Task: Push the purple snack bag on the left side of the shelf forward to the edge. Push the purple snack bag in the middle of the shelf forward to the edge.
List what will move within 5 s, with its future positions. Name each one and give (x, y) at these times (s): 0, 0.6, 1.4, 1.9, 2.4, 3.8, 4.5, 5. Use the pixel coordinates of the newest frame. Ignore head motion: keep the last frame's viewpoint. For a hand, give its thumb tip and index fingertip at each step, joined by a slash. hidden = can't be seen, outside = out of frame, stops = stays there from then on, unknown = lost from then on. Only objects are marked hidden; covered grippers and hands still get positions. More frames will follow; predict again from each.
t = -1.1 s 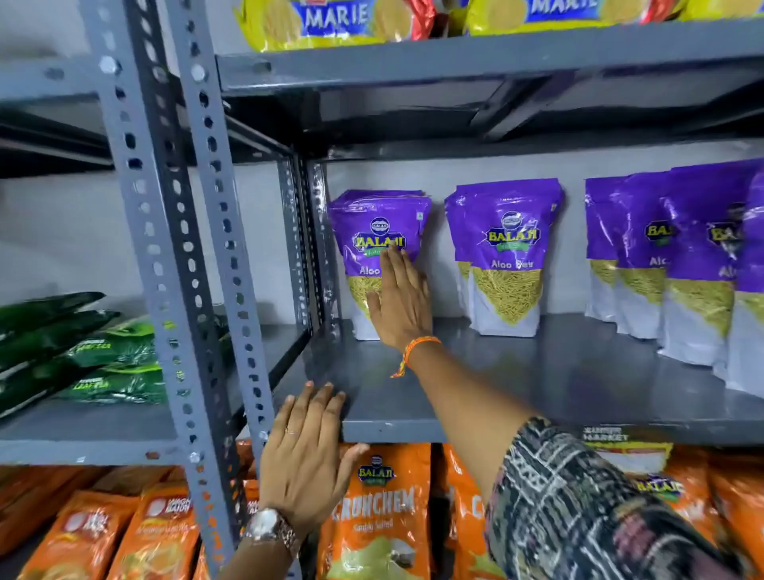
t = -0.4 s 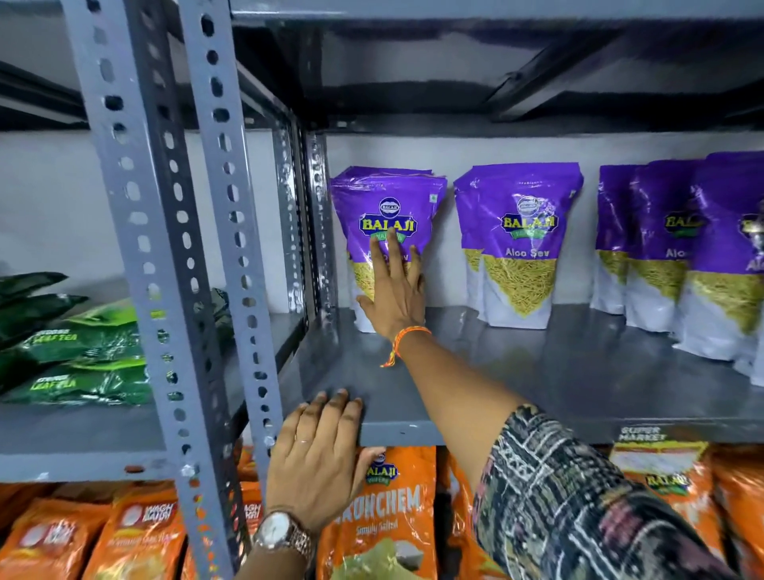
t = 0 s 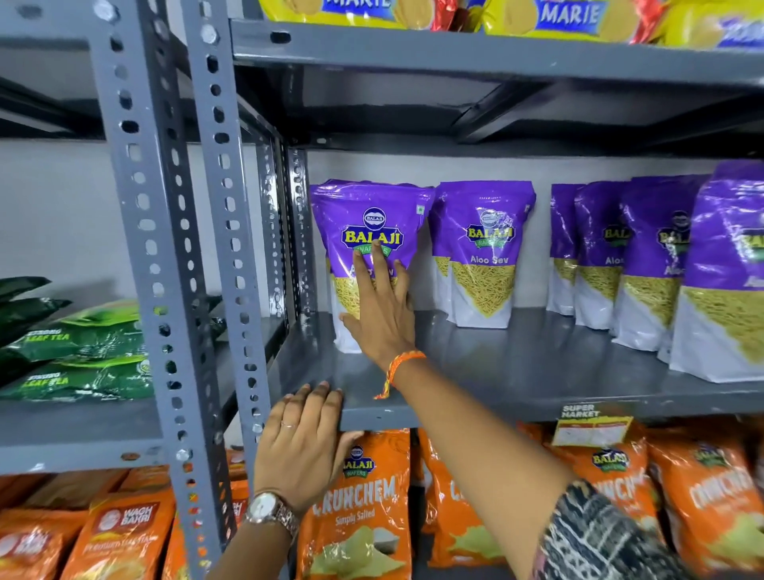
purple Balaji Aloo Sev bag: (372, 267) (373, 281) (375, 286) (379, 291) stops
purple Balaji Aloo Sev bag: (487, 255) (487, 255) (487, 255) (487, 255) (489, 253) (516, 272) (579, 297) (543, 289)
left hand: (355, 419)/(328, 390) (347, 414)/(318, 403) (345, 419)/(316, 407) (398, 439)/(364, 413) (492, 408)/(466, 378) (494, 412)/(464, 392) (504, 415)/(474, 397) (502, 415)/(471, 394)
right hand: (342, 316)/(361, 254) (336, 345)/(359, 266) (335, 356)/(358, 271) (439, 299)/(459, 244) (473, 283)/(489, 245) (493, 321)/(528, 254) (565, 348)/(623, 275) (524, 342)/(564, 281)

